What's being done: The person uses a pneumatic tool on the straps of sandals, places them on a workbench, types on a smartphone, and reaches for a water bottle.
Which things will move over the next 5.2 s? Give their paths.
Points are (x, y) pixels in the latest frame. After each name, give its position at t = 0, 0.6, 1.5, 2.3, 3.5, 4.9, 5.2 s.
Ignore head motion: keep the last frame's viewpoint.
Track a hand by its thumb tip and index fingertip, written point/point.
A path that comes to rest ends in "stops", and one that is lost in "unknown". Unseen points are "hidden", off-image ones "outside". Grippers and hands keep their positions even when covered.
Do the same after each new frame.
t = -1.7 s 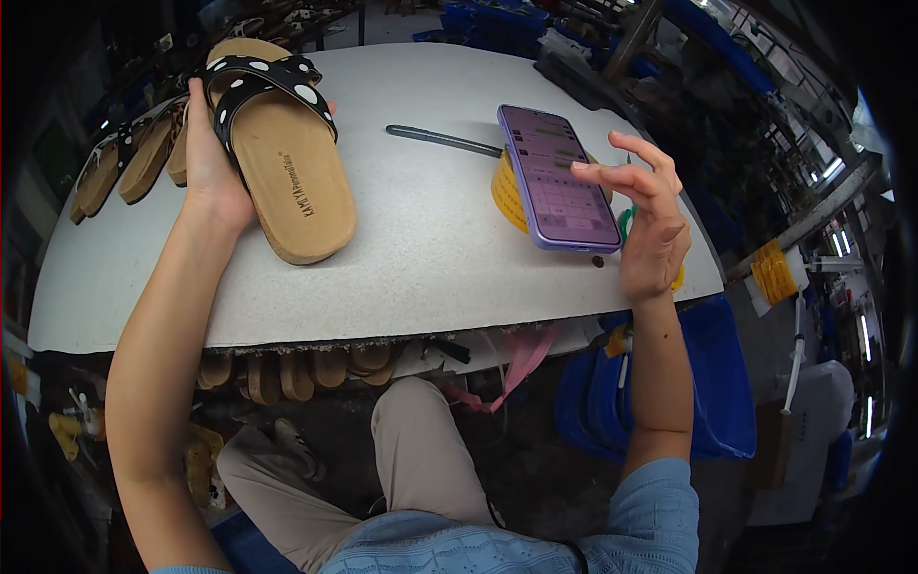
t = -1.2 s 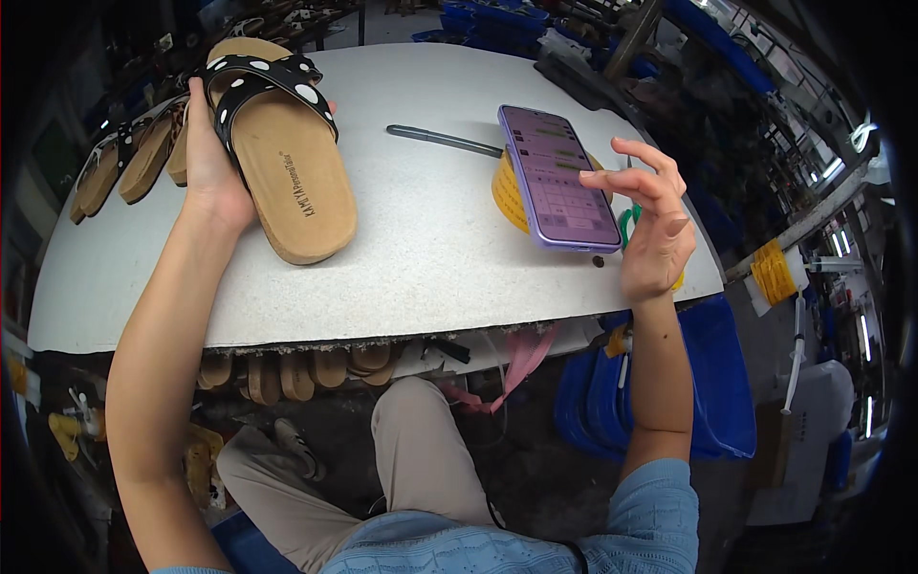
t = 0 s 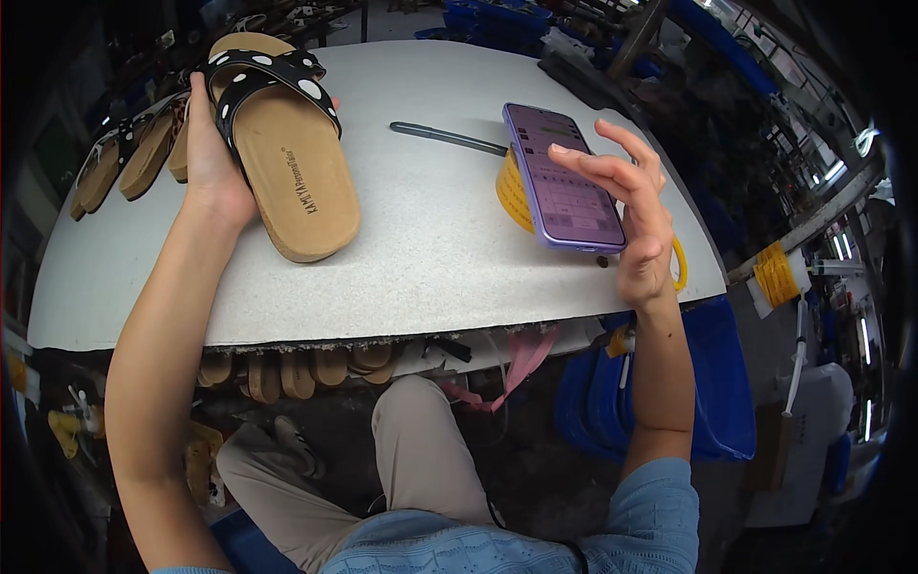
black polka-dot cross-strap sandal: (283, 148) (282, 146) (280, 149) (284, 149) (250, 506) (241, 545) (241, 546)
green pneumatic glue gun: hidden hidden hidden (617, 353) (459, 415) (309, 558) (307, 551)
left hand: (205, 77)/(298, 75) (204, 77)/(297, 74) (198, 83)/(285, 74) (191, 67)/(286, 64) (147, 461)/(234, 422) (157, 509)/(211, 458) (155, 511)/(210, 464)
right hand: (635, 256)/(578, 157) (686, 209)/(613, 163) (667, 222)/(630, 185) (524, 380)/(530, 375) (440, 426)/(466, 420) (300, 568)/(322, 562) (299, 562)/(322, 556)

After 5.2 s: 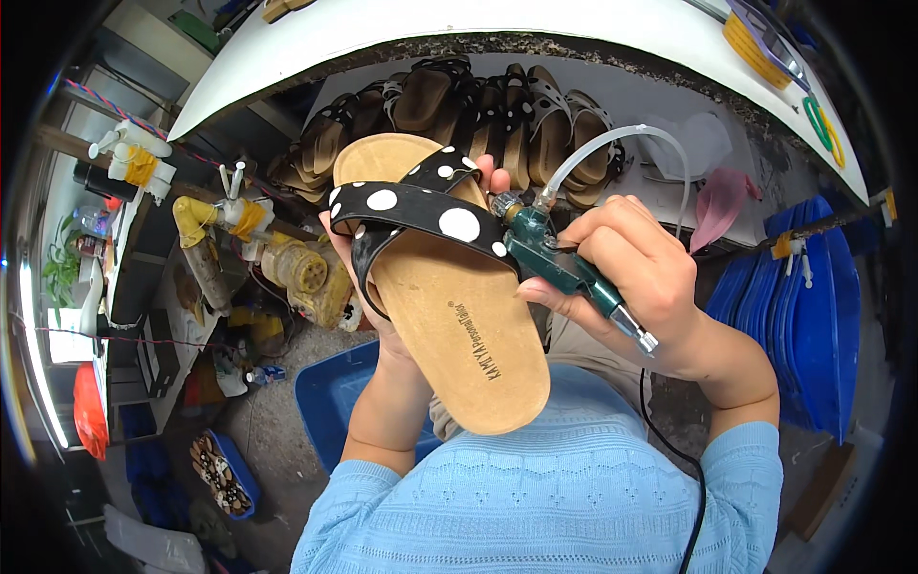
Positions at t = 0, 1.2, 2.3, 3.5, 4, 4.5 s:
black polka-dot cross-strap sandal: (440, 280) (427, 230) (437, 244) (438, 227) (429, 228) (407, 213)
green pneumatic glue gun: (559, 265) (450, 314) (525, 294) (557, 281) (562, 300) (581, 307)
left hand: (327, 225)/(460, 157) (335, 225)/(480, 164) (339, 211)/(445, 164) (354, 219)/(463, 163) (341, 225)/(452, 164) (321, 235)/(409, 164)
right hand: (530, 294)/(584, 267) (442, 343)/(494, 303) (496, 347)/(559, 287) (543, 302)/(589, 288) (551, 323)/(598, 309) (547, 337)/(592, 305)

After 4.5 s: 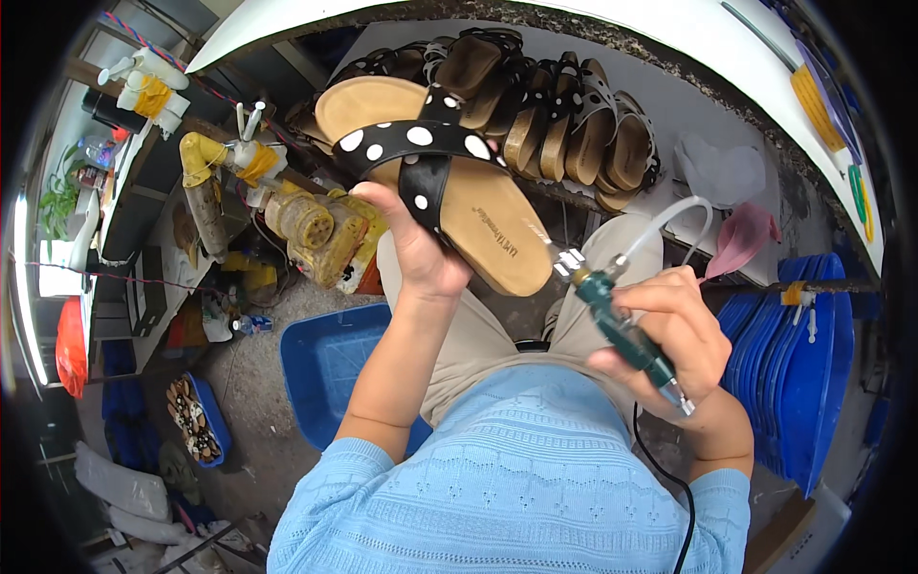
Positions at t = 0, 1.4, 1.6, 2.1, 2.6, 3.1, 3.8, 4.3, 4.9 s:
black polka-dot cross-strap sandal: (442, 184) (469, 189) (462, 170) outside outside outside outside outside outside
green pneumatic glue gun: (617, 323) (526, 356) (575, 343) (691, 277) (685, 266) (660, 252) (657, 261) (654, 273) (681, 273)
left hand: (341, 194)/(448, 131) (341, 189)/(485, 104) (324, 209)/(477, 99) outside outside (653, 23)/outside outside (727, 15)/outside (558, 162)/(548, 169)
right hand: (575, 348)/(629, 324) (508, 388)/(578, 355) (538, 386)/(597, 344) (668, 326)/(697, 288) (666, 295)/(691, 271) (651, 268)/(667, 257) (649, 278)/(663, 265) (643, 291)/(660, 274) (661, 304)/(684, 279)

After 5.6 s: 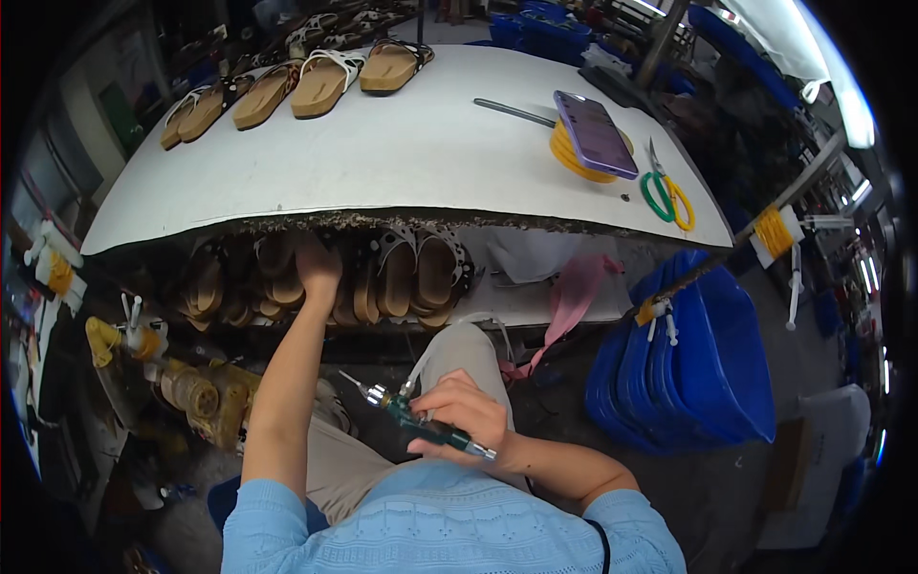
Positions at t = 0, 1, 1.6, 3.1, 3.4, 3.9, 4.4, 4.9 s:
green pneumatic glue gun: (425, 423) (379, 397) (378, 412) (306, 462) (308, 465) (324, 479) (365, 468) (399, 377)
black polka-dot cross-strap sandal: hidden (296, 357) (287, 366) (271, 355) (273, 358) (278, 362) (290, 358) (310, 379)
left hand: (337, 241)/(320, 229) (231, 359)/(295, 311) (224, 374)/(299, 322) (198, 369)/(287, 292) (199, 371)/(279, 294) (198, 371)/(287, 299) (209, 370)/(280, 294) (221, 343)/(285, 301)
right hand: (406, 447)/(428, 422) (363, 413)/(388, 400) (367, 430)/(391, 418) (326, 486)/(337, 457) (335, 489)/(339, 459) (358, 493)/(357, 472) (367, 492)/(391, 461) (379, 395)/(402, 378)

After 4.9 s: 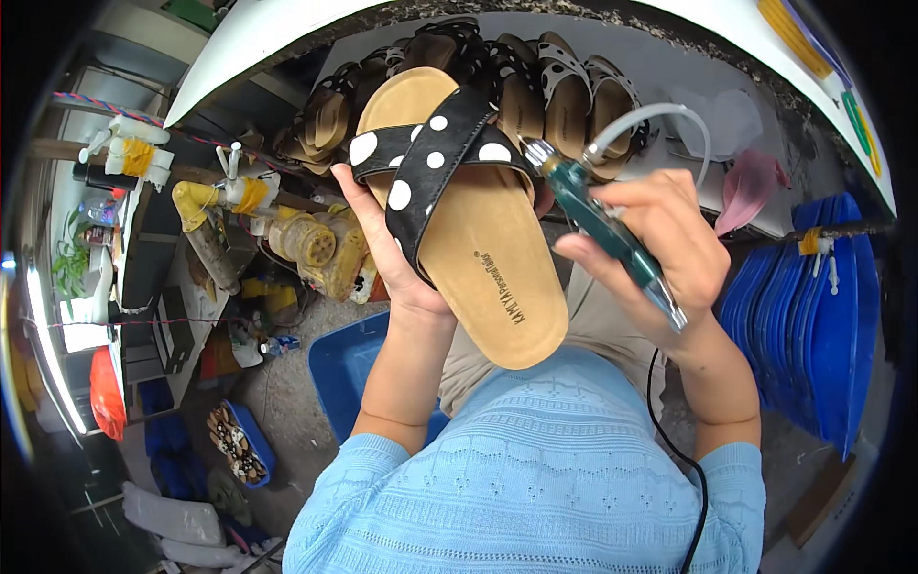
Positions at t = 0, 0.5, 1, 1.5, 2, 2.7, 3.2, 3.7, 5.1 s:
green pneumatic glue gun: (600, 222) (581, 189) (553, 201) (580, 213) (591, 215) (526, 298) (463, 286) (453, 296) (624, 236)
black polka-dot cross-strap sandal: (462, 215) (457, 225) (461, 226) (459, 225) (461, 229) (465, 193) (461, 187) (461, 191) (229, 52)
left hand: (336, 173)/(437, 105) (345, 161)/(460, 109) (353, 169)/(474, 116) (356, 165)/(483, 113) (343, 170)/(479, 115) (360, 165)/(473, 128) (358, 178)/(469, 129) (354, 179)/(466, 128) (210, 73)/(178, 78)
right hand: (565, 244)/(606, 225) (552, 209)/(582, 191) (519, 232)/(583, 214) (545, 231)/(601, 222) (546, 230)/(592, 221) (499, 347)/(549, 302) (462, 312)/(507, 288) (487, 311)/(513, 302) (602, 263)/(635, 241)

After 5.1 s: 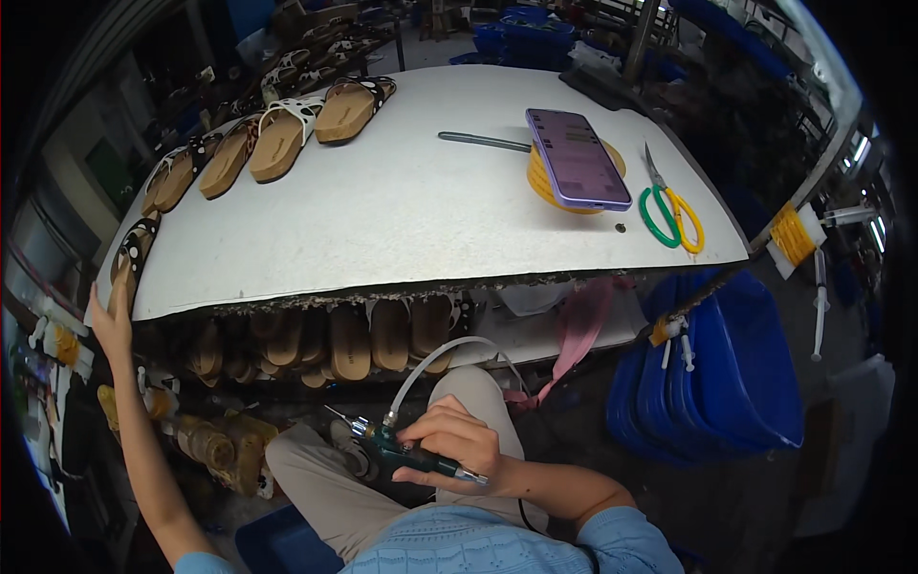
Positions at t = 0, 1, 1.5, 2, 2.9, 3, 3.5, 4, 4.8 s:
green pneumatic glue gun: (409, 452) (347, 482) (377, 493) (352, 490) (358, 484) (358, 484) (382, 500) (301, 539) (311, 546)
black polka-dot cross-strap sandal: hidden hidden (285, 383) (284, 422) (284, 431) (284, 430) (266, 424) (267, 430) (271, 432)
left hand: (119, 286)/(96, 280) (255, 297)/(253, 301) (284, 444)/(281, 376) (218, 436)/(282, 385) (225, 448)/(282, 396) (224, 447)/(280, 396) (211, 445)/(256, 392) (197, 445)/(263, 390) (196, 448)/(270, 391)
right hand: (395, 475)/(418, 454) outside (363, 567)/(365, 506) (345, 506)/(361, 495) (359, 501)/(371, 493) (362, 503)/(375, 495) (364, 515)/(385, 506) (330, 549)/(327, 536) (337, 559)/(337, 542)

